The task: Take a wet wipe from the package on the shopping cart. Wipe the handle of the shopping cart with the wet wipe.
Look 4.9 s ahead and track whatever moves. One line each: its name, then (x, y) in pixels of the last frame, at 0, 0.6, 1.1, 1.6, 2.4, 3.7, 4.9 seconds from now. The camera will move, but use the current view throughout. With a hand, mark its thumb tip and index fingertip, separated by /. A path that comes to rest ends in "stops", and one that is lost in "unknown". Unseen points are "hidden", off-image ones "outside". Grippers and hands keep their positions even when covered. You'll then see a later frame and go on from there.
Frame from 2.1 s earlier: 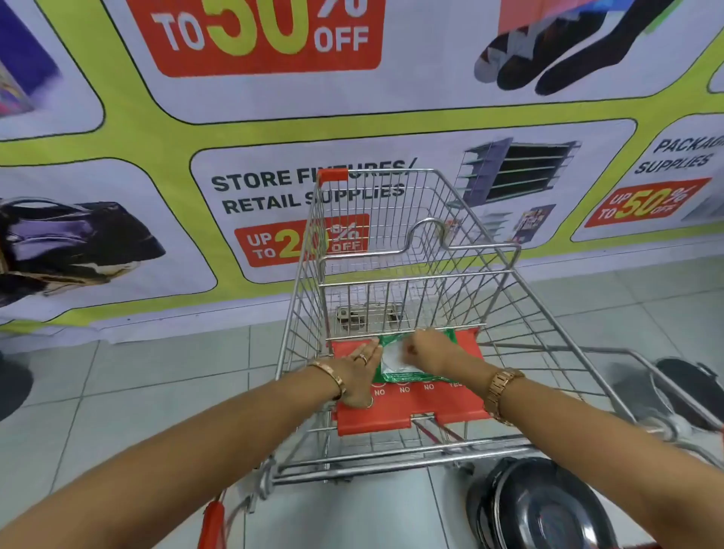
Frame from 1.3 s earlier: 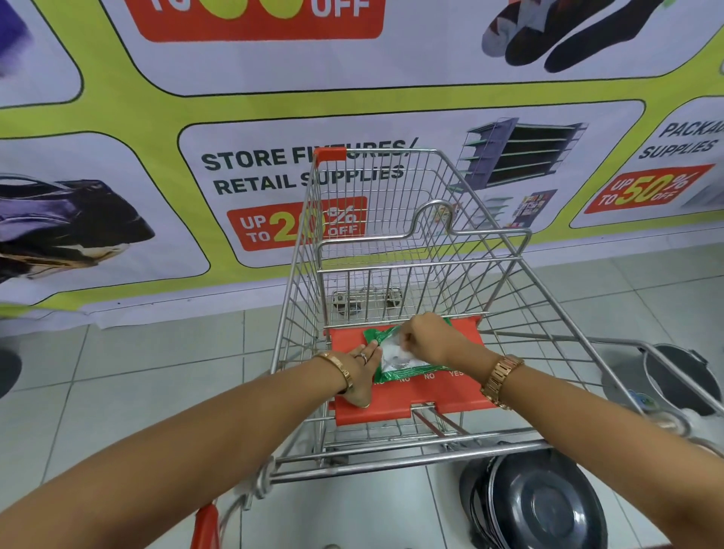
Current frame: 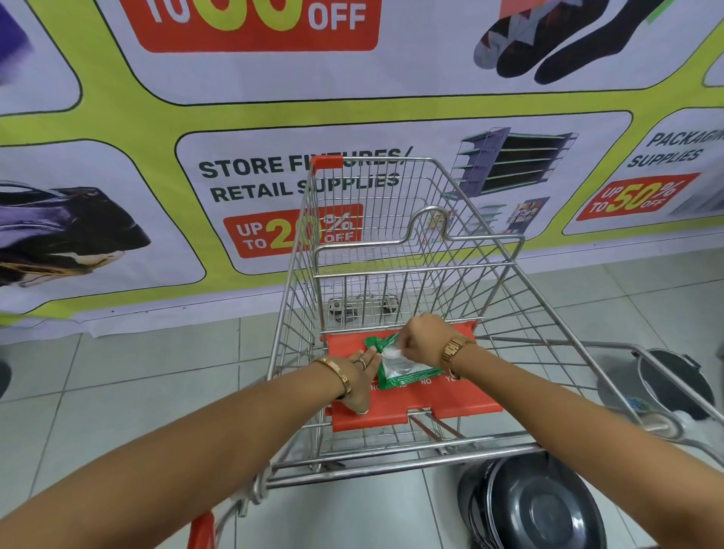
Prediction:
white wet wipe: (395, 355) (403, 351) (416, 346) (486, 305) (483, 266) outside outside
green wet wipe package: (407, 360) (421, 366) (418, 363) (419, 359) (420, 376) stops
left hand: (356, 400)/(378, 351) (359, 401)/(389, 343) (355, 397)/(383, 355) (397, 382)/(392, 346) (400, 224)/(381, 242) outside (269, 517)/(241, 439)
right hand: (407, 346)/(402, 349) (409, 335)/(408, 345) (421, 313)/(418, 327) (474, 249)/(500, 272) (536, 187)/(545, 149) outside outside

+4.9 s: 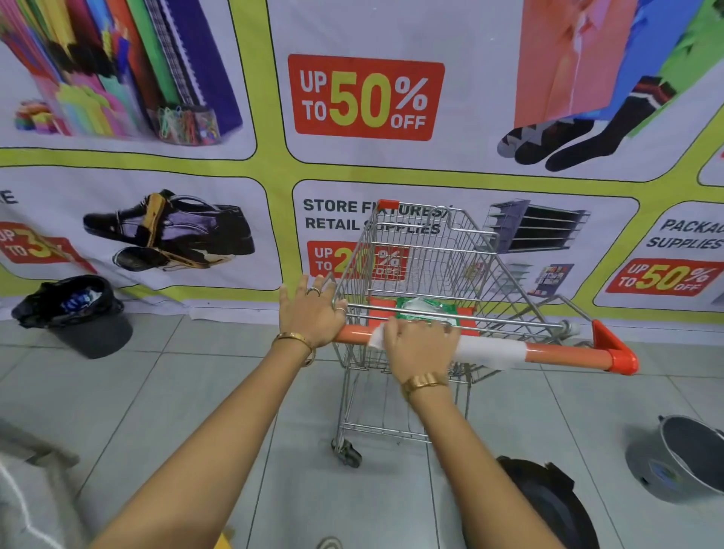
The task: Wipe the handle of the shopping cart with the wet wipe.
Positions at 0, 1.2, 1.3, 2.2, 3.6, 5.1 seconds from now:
white wet wipe: (455, 348) (441, 347) (496, 354) (519, 353) (578, 358) (606, 359)
left hand: (342, 297)/(332, 276) (340, 298)/(331, 278) (340, 298)/(330, 277) (388, 293)/(371, 262) (404, 309)/(392, 286) (408, 311)/(395, 293)
right hand: (398, 319)/(403, 336) (379, 325)/(382, 338) (445, 326)/(439, 338) (466, 333)/(464, 330) (517, 339)/(514, 349) (544, 340)/(535, 350)

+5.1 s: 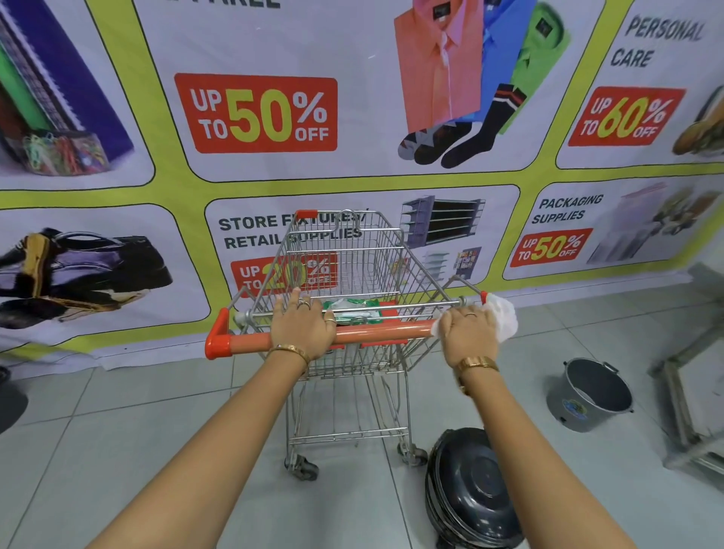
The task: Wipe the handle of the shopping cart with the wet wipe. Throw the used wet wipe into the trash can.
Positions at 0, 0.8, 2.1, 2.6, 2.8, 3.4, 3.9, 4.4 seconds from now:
white wet wipe: (492, 318) (475, 317) (411, 331) (455, 313) (566, 327) outside (636, 398) (552, 404)
left hand: (327, 310)/(314, 296) (325, 308)/(314, 295) (324, 303)/(301, 263) (448, 290)/(445, 313) (525, 339)/(510, 345) (652, 359)/(630, 349) (568, 367)/(557, 362) (512, 386)/(514, 386)
right hand: (443, 313)/(442, 324) (422, 322)/(425, 315) (366, 354)/(354, 344) (499, 262)/(498, 261) (650, 283)/(607, 262) outside (707, 424)/(683, 410) (592, 430)/(597, 428)

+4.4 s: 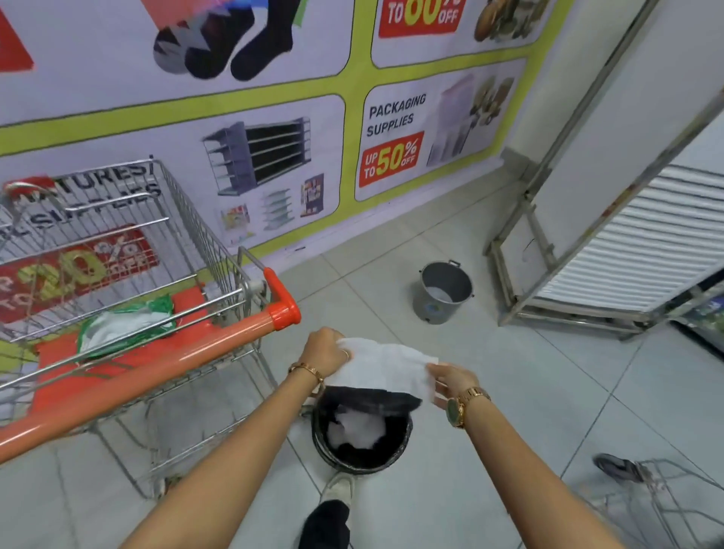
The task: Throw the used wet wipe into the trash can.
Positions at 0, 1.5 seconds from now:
white wet wipe: (382, 368) (366, 421)
black trash can lid: (369, 400) (375, 353)
left hand: (343, 358)/(343, 360) (364, 385)/(354, 344)
right hand: (425, 373)/(428, 370) (401, 365)/(409, 362)

